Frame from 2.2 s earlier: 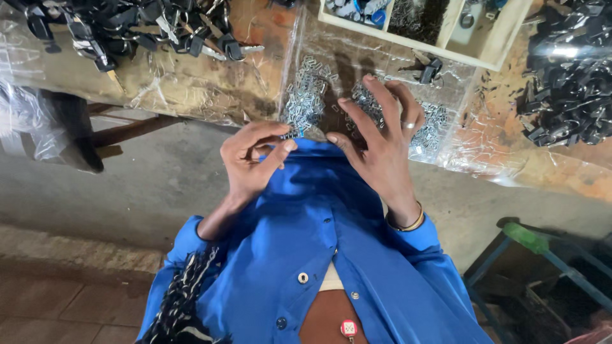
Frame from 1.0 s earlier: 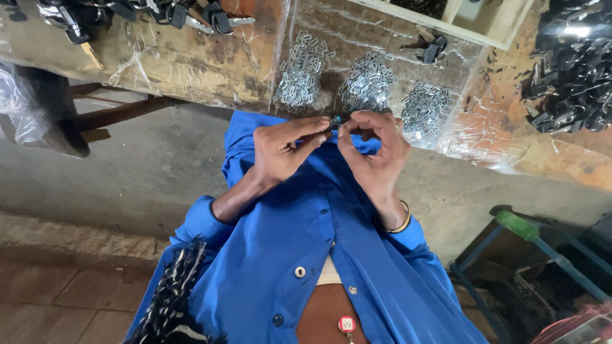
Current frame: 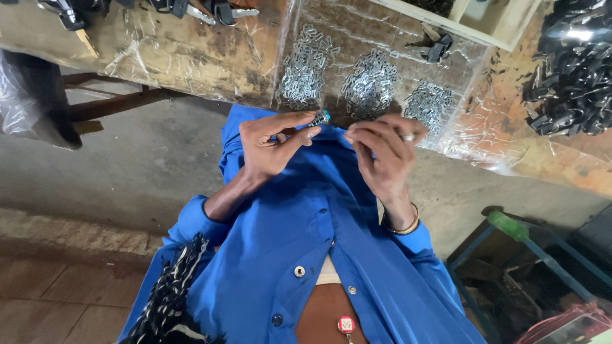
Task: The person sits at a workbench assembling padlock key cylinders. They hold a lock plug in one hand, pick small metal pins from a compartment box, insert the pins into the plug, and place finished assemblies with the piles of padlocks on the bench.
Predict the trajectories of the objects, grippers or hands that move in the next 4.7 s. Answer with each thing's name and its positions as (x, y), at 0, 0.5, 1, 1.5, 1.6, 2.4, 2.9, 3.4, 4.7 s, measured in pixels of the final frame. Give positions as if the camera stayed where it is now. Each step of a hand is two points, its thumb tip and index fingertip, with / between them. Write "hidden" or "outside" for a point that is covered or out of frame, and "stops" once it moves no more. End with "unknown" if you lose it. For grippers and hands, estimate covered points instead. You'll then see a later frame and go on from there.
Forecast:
metal lock plug with blue end: (318, 118) (314, 124) (253, 129) (287, 123) (289, 122) (265, 118) (319, 125) (293, 133) (351, 160)
left hand: (312, 131)/(310, 116) (308, 136)/(306, 122) (251, 142)/(245, 129) (280, 137)/(276, 122) (282, 137)/(278, 122) (260, 132)/(254, 120) (310, 138)/(308, 123) (284, 147)/(281, 135) (338, 169)/(341, 158)
right hand: (347, 135)/(352, 132) (322, 131)/(335, 122) (282, 139)/(274, 126) (300, 132)/(305, 123) (300, 132)/(301, 127) (293, 123)/(289, 120) (336, 132)/(342, 122) (299, 149)/(310, 138) (359, 163)/(365, 147)

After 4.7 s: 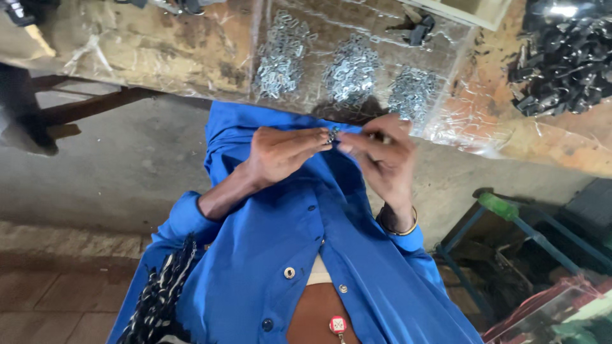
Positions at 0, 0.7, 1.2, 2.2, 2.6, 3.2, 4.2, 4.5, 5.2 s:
metal lock plug with blue end: (331, 138) (315, 118) (320, 125) (324, 122) (325, 133) (318, 136) hidden hidden (317, 141)
black-headed keys on a ring: (417, 31) (417, 31) (417, 31) (367, 116) (330, 134) (321, 139) hidden hidden hidden
left hand: (319, 147)/(321, 135) (305, 131)/(304, 116) (305, 138)/(307, 129) (323, 134)/(321, 111) (321, 141)/(319, 123) (305, 133)/(310, 122) (324, 63)/(331, 53) (322, 61)/(328, 54) (309, 139)/(311, 131)
right hand: (339, 140)/(344, 123) (340, 135)/(336, 123) (313, 135)/(324, 113) (359, 124)/(371, 107) (334, 140)/(343, 128) (328, 148)/(338, 144) (323, 91)/(337, 82) (321, 88)/(334, 80) (329, 150)/(329, 143)

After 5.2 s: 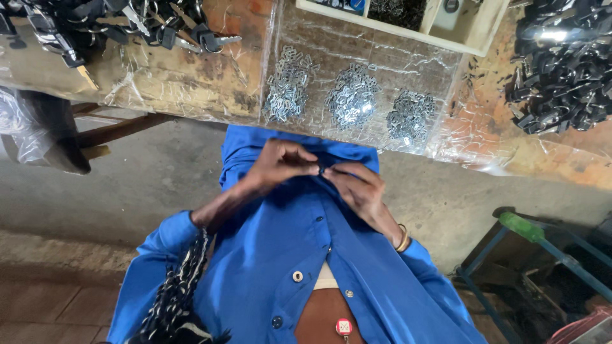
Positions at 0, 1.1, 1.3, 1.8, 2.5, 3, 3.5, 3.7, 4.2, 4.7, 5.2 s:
black-headed keys on a ring: hidden hidden hidden (441, 85) (451, 60) stops
left hand: (313, 167)/(315, 159) (333, 149)/(343, 129) (348, 53)/(353, 26) (371, 2)/outside outside outside outside outside outside outside outside
right hand: (330, 177)/(330, 172) (535, 19)/outside (529, 47)/(552, 29) (448, 83)/(464, 78) outside outside outside outside outside outside outside

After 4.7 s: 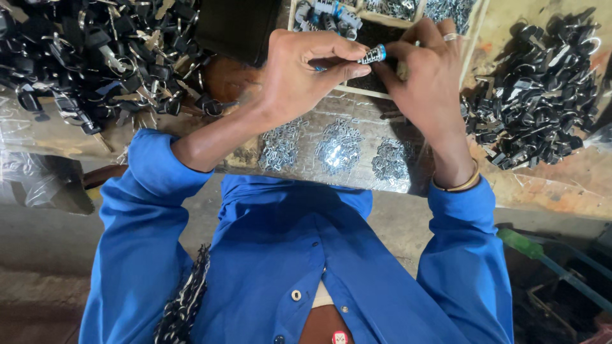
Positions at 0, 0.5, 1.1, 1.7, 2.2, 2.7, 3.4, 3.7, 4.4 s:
right hand: (389, 62)/(392, 52) (394, 54)/(399, 49) (390, 62)/(397, 49) (374, 67)/(372, 53) (372, 65)/(370, 51) (373, 63)/(374, 57) (383, 61)/(380, 52) (392, 49)/(400, 42) (387, 53)/(390, 45)

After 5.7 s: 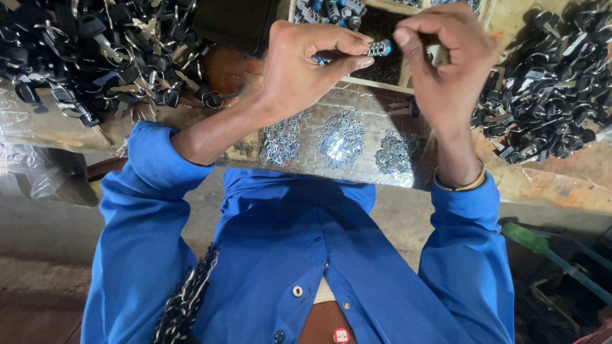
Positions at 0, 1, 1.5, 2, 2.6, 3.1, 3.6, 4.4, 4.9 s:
metal lock plug with blue end: (378, 49) (378, 49) (376, 47) (377, 50) (373, 52) (374, 46) (367, 70) (307, 184) (315, 179)
left hand: (365, 58)/(361, 44) (364, 56)/(361, 43) (363, 57)/(359, 44) (363, 58)/(360, 45) (361, 57)/(359, 45) (361, 55)/(357, 45) (350, 78)/(342, 66) (303, 191)/(300, 179) (309, 188)/(306, 177)
right hand: (400, 33)/(406, 27) (395, 45)/(396, 32) (396, 41)/(396, 35) (400, 37)/(406, 33) (383, 46)/(383, 43) (428, 53)/(430, 34) (396, 128)/(404, 124) (345, 192)/(352, 190) (328, 190)/(329, 187)

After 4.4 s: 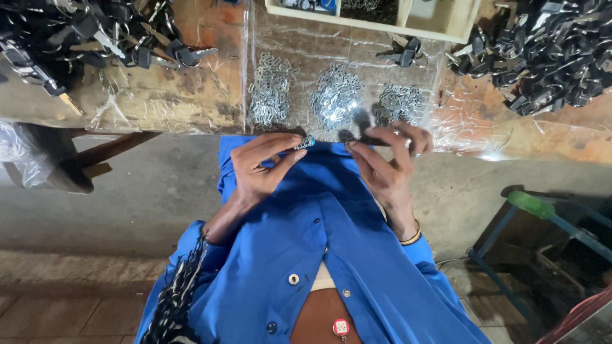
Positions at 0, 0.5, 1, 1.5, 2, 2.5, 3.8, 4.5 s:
right hand: (345, 151)/(353, 146) (327, 149)/(328, 144) (317, 152)/(319, 136) (316, 152)/(326, 136) (342, 143)/(340, 136) (317, 141)/(317, 132) (327, 145)/(351, 130) (338, 150)/(342, 141)

